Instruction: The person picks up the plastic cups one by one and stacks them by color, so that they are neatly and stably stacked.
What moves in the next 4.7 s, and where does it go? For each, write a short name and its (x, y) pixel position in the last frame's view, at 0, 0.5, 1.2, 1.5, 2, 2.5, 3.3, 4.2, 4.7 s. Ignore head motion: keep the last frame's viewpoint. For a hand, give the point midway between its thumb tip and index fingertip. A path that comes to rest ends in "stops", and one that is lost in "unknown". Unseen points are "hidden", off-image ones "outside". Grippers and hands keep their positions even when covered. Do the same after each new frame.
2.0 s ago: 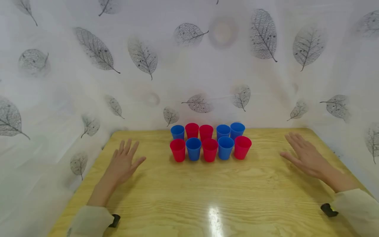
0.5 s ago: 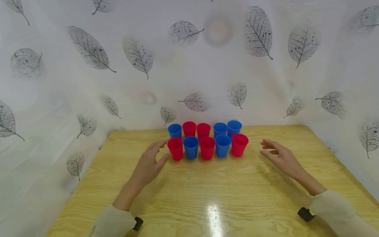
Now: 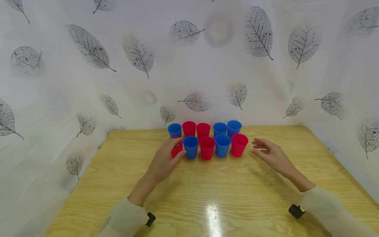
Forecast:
red plastic cup: (239, 145) (239, 145) (239, 145) (239, 145) (238, 145) (239, 145) (243, 156) (245, 170) (244, 175)
red plastic cup: (207, 148) (207, 148) (207, 148) (207, 148) (207, 148) (207, 148) (210, 157) (208, 164) (206, 169)
left hand: (184, 146) (195, 143) (204, 142) (206, 142) (207, 142) (208, 144) (210, 153) (209, 161) (207, 165)
right hand: (253, 145) (247, 143) (241, 141) (240, 142) (239, 142) (239, 142) (243, 154) (244, 168) (242, 175)

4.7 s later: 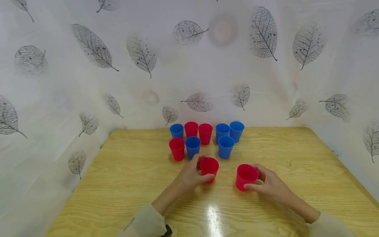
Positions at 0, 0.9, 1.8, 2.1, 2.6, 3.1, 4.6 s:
red plastic cup: (246, 177) (235, 184) (232, 185) stops
red plastic cup: (208, 170) (200, 172) (221, 160) (230, 163) (234, 171) (233, 175) (232, 180)
left hand: (210, 166) (203, 167) (223, 157) (233, 159) (237, 167) (235, 171) (179, 157)
right hand: (245, 177) (233, 185) (229, 186) stops

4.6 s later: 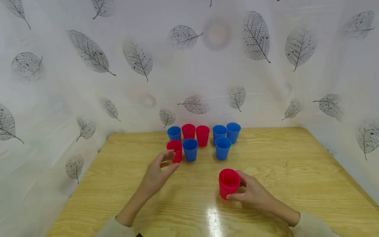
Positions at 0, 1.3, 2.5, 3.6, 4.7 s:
red plastic cup: (175, 151) (175, 151) (174, 151) (174, 161) (205, 163)
left hand: (176, 159) (169, 146) (175, 145) (176, 156) (208, 157)

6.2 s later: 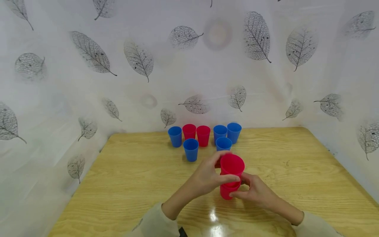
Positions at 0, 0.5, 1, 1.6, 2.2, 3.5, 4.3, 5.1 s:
red plastic cup: (232, 170) (233, 172) (231, 178) stops
left hand: (235, 164) (237, 167) (238, 167) (221, 156) (189, 137) (188, 126) (187, 128) (188, 129)

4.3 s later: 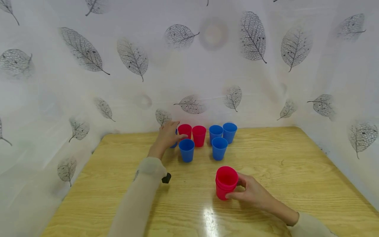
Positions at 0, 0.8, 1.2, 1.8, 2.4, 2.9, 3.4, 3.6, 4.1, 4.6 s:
red plastic cup: (185, 131) (185, 131) (186, 131) (185, 127) (180, 126) (176, 132) (178, 144) (181, 151) (197, 166) (209, 165)
left hand: (183, 128) (184, 129) (185, 128) (184, 121) (179, 118) (176, 124) (178, 138) (181, 145) (196, 159) (208, 158)

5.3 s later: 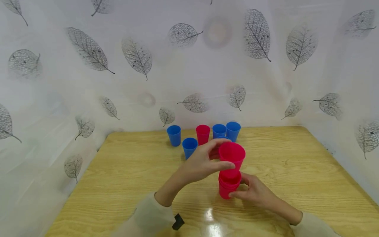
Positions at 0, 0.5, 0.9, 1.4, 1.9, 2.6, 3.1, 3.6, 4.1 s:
red plastic cup: (231, 159) (234, 166) (231, 168) (230, 169) (231, 174) stops
left hand: (232, 154) (235, 161) (232, 162) (231, 164) (229, 162) (206, 149) (197, 133) (195, 125) (195, 124)

